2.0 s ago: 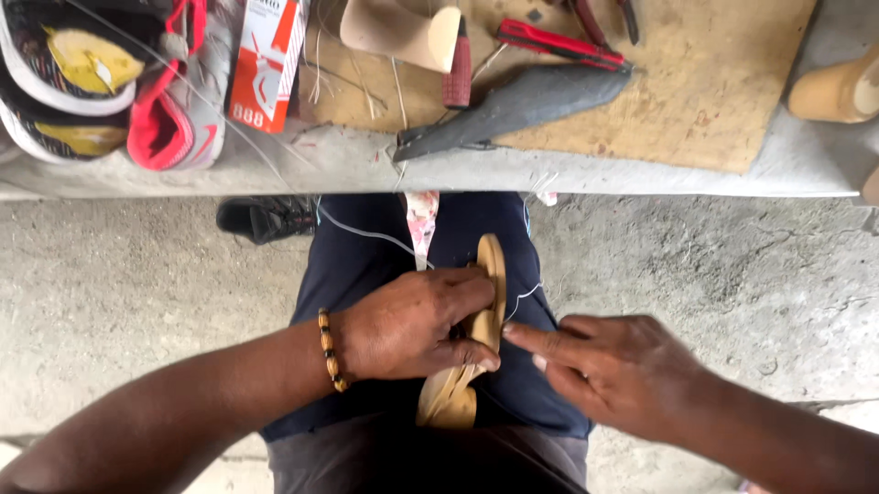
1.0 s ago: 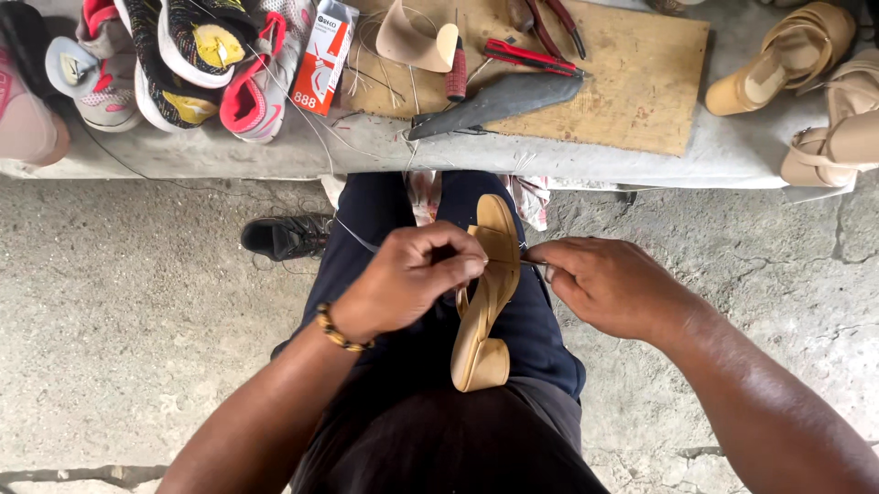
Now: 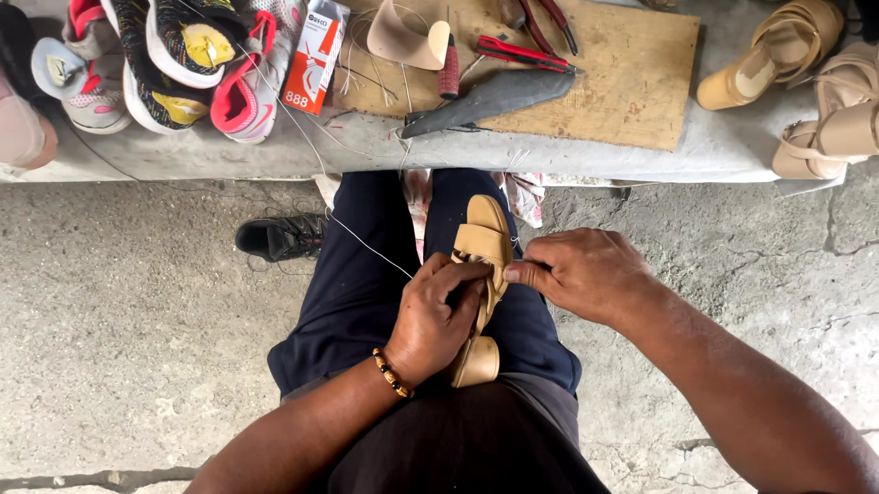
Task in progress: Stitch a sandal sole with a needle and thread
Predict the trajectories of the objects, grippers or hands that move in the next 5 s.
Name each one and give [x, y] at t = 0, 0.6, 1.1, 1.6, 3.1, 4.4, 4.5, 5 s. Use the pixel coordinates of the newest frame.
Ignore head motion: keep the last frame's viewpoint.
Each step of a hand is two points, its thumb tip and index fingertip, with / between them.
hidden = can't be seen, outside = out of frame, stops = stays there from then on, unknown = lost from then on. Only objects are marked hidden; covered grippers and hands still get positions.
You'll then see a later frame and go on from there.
tan block-heel sandal: [483, 291] [463, 284] [459, 282] [465, 277] [464, 276] [444, 285] [442, 286] [454, 287]
stitching awl: [541, 278] [561, 292] [511, 264] [505, 244] [547, 311] [487, 299] [485, 300] [534, 281]
white thread: [385, 257] [528, 238] [401, 241] [368, 225] [505, 253] [339, 239] [336, 240] [493, 254]
left hand: [479, 283]/[488, 267] [478, 289]/[449, 263] [363, 234]/[353, 248] [471, 287]/[447, 219] [439, 274]/[434, 263] [433, 226]/[429, 232] [428, 227]/[424, 233] [470, 290]/[446, 217]
right hand: [504, 266]/[538, 275] [593, 234]/[560, 259] [464, 271]/[497, 275] [514, 249]/[499, 239] [571, 257]/[554, 282] [456, 294]/[459, 279] [453, 296]/[455, 279] [540, 248]/[540, 228]

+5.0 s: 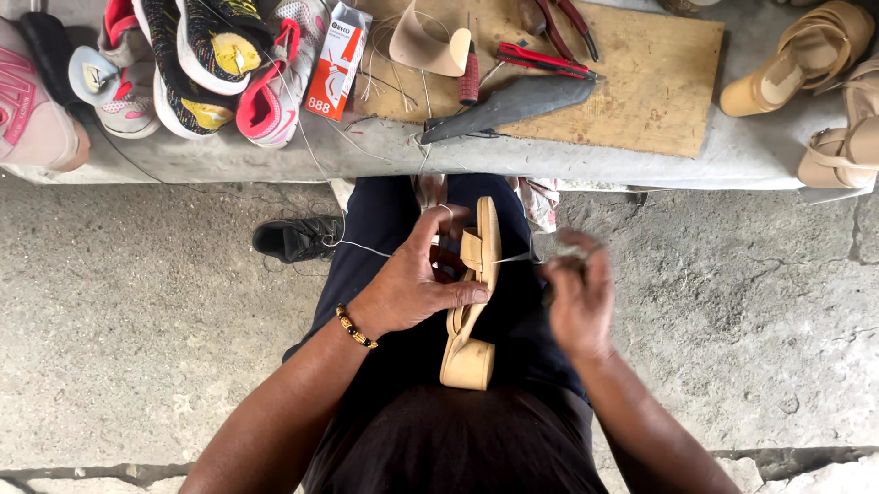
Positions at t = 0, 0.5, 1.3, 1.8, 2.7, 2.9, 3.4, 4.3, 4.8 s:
tan block-heel sandal: [472, 291] [475, 289] [481, 293] [497, 286] [501, 294] [495, 294] [499, 293] [498, 291] [484, 288]
stitching awl: [552, 285] [534, 299] [528, 292] [530, 302] [545, 278] [542, 280] [541, 279] [533, 294] [528, 303]
white thread: [511, 258] [369, 246] [373, 243] [392, 234] [462, 275] [437, 270] [391, 237] [397, 250] [387, 250]
left hand: [489, 294]/[465, 221] [474, 288]/[453, 264] [496, 301]/[473, 272] [506, 310]/[489, 279] [441, 270]/[406, 261] [405, 276]/[410, 273] [487, 279]/[504, 274] [483, 291]/[500, 281] [493, 301]/[474, 263]
right hand: [558, 253]/[559, 232] [539, 313]/[518, 278] [567, 314]/[532, 286] [578, 331]/[536, 297] [584, 299]/[545, 279] [572, 292]/[536, 275] [546, 288]/[534, 275] [517, 288]/[553, 286] [512, 285]/[520, 316]

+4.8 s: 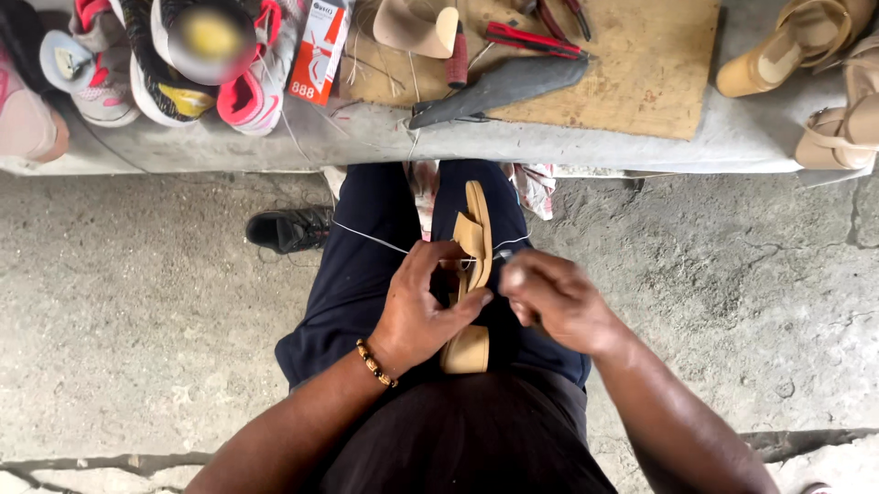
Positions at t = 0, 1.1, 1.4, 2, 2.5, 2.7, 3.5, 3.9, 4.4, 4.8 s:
stitching awl: [519, 291] [513, 247] [524, 267] [666, 311] [565, 331] [518, 263] [552, 289] [558, 269] [527, 290] [515, 323]
white thread: [376, 240] [380, 210] [383, 212] [561, 233] [517, 266] [397, 210] [513, 244] [399, 224] [392, 231] [449, 268]
left hand: [483, 289]/[464, 251] [442, 274]/[447, 234] [441, 269]/[446, 236] [443, 264]/[427, 264] [448, 272]/[448, 249] [460, 278]/[454, 253] [468, 287]/[440, 250] [445, 272]/[450, 239] [444, 282]/[447, 253] [453, 289]/[436, 285]
right hand: [502, 274]/[511, 304] [526, 256]/[514, 246] [536, 267]/[523, 259] [736, 272]/[751, 190] [597, 270]/[570, 299] [483, 269]/[514, 248] [556, 250]/[555, 234] [532, 279]/[523, 266] [507, 302]/[500, 286] [477, 359]/[478, 320]

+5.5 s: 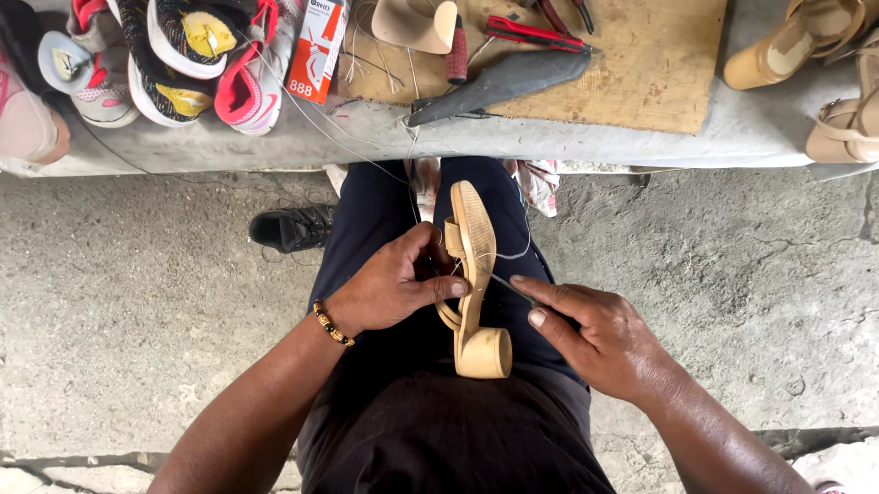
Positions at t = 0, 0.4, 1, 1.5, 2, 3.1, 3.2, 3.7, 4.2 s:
tan block-heel sandal: [472, 279] [473, 278] [490, 269] [494, 254] [489, 281] [485, 284] [486, 286] [491, 280] [490, 280]
stitching awl: [529, 298] [530, 299] [525, 282] [522, 279] [525, 270] [518, 271] [519, 272] [527, 268] [526, 267]
white thread: [416, 220] [418, 220] [427, 210] [523, 215] [426, 258] [416, 212] stops
left hand: [465, 282]/[444, 259] [468, 283]/[451, 258] [497, 291]/[487, 263] [508, 276]/[495, 242] [385, 247]/[355, 235] [470, 281]/[487, 263] [473, 286]/[483, 266] [480, 283]/[487, 282] [476, 281]/[487, 277]
right hand: [533, 309]/[512, 276] [542, 311]/[517, 284] [573, 308]/[527, 275] [559, 303]/[523, 276] [561, 274]/[527, 263] [512, 276]/[512, 267] [511, 278]/[513, 269] [516, 278]/[532, 272] [515, 276]/[526, 269]

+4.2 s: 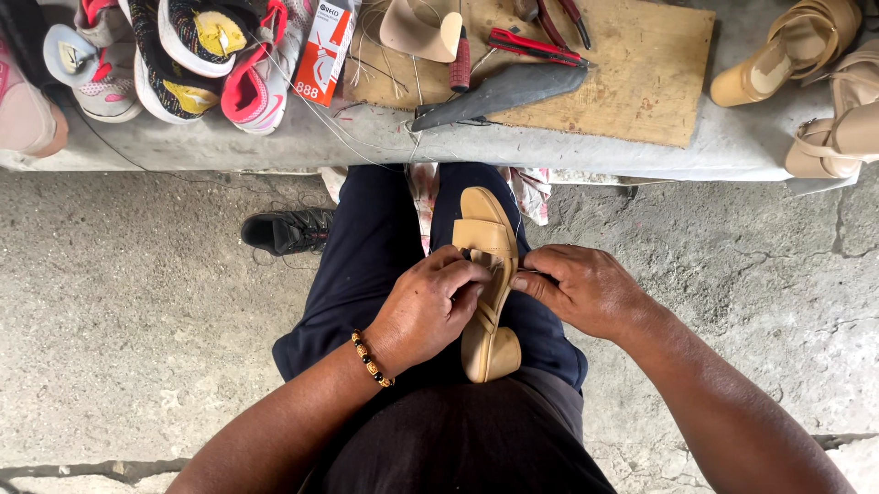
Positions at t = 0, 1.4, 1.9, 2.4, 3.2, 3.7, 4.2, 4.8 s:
tan block-heel sandal: [490, 283] [482, 270] [471, 303] [477, 250] [495, 251] [494, 242] stops
stitching awl: [525, 270] [540, 268] [555, 257] [562, 266] [561, 244] [550, 240] [549, 268] [547, 274]
white thread: [419, 220] [401, 232] [399, 240] [390, 305] [369, 249] stops
left hand: [476, 282]/[488, 279] [461, 309]/[463, 262] [440, 302]/[468, 269] [461, 391]/[458, 396] [491, 263]/[494, 234] [476, 254]/[493, 223] [491, 265]/[507, 240] [498, 269]/[504, 252]
right hand: [514, 278]/[525, 272] [532, 262]/[528, 270] [540, 251]/[551, 218] [554, 235]/[549, 231] [539, 240]/[546, 223] [534, 226]/[529, 241] stops

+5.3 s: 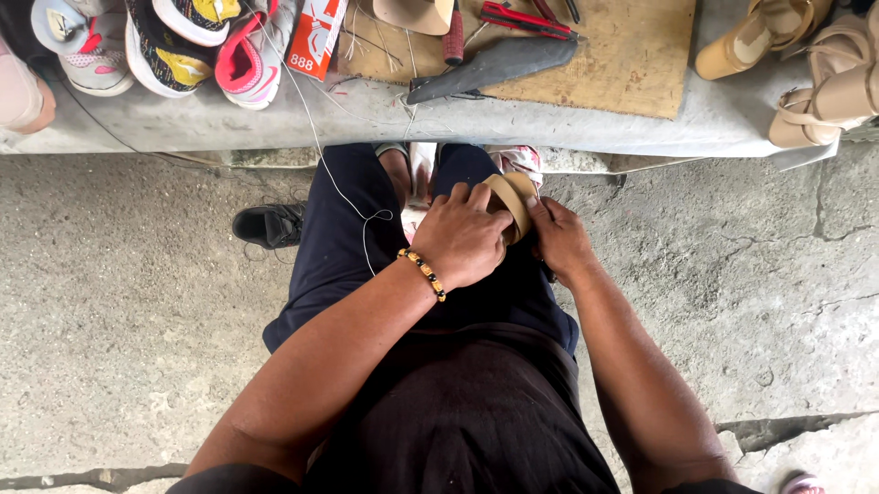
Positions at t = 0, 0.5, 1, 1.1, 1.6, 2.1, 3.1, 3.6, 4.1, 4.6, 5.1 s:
tan block-heel sandal: [500, 215] [478, 211] [456, 257] [462, 256] [522, 234] [493, 261] [481, 256] stops
stitching awl: [544, 244] [553, 218] [519, 245] [525, 239] [577, 213] [531, 254] [531, 238] [525, 238] [529, 240] [517, 239] hidden
white thread: [368, 222] [370, 223] [376, 239] [378, 242] [394, 241] [438, 241] [401, 199] [447, 258] [360, 213] [323, 220] [353, 215]
left hand: [499, 239]/[503, 226] [497, 228]/[490, 183] [461, 251]/[451, 226] [468, 251]/[463, 223] [469, 299]/[457, 291] [420, 232]/[419, 189] [465, 231]/[445, 248] [452, 275]/[414, 280] [458, 240]/[444, 238] [457, 224]/[423, 192] [502, 282]/[506, 195]
right hand: [529, 200]/[523, 216] [543, 171]/[523, 174] [489, 258]/[489, 233] [502, 238]/[506, 207] [562, 162]/[572, 144] [517, 195]/[516, 153] [485, 246]/[519, 257] [483, 250]/[514, 263] [485, 251]/[516, 261] [477, 253]/[509, 264] [521, 234]/[532, 256]

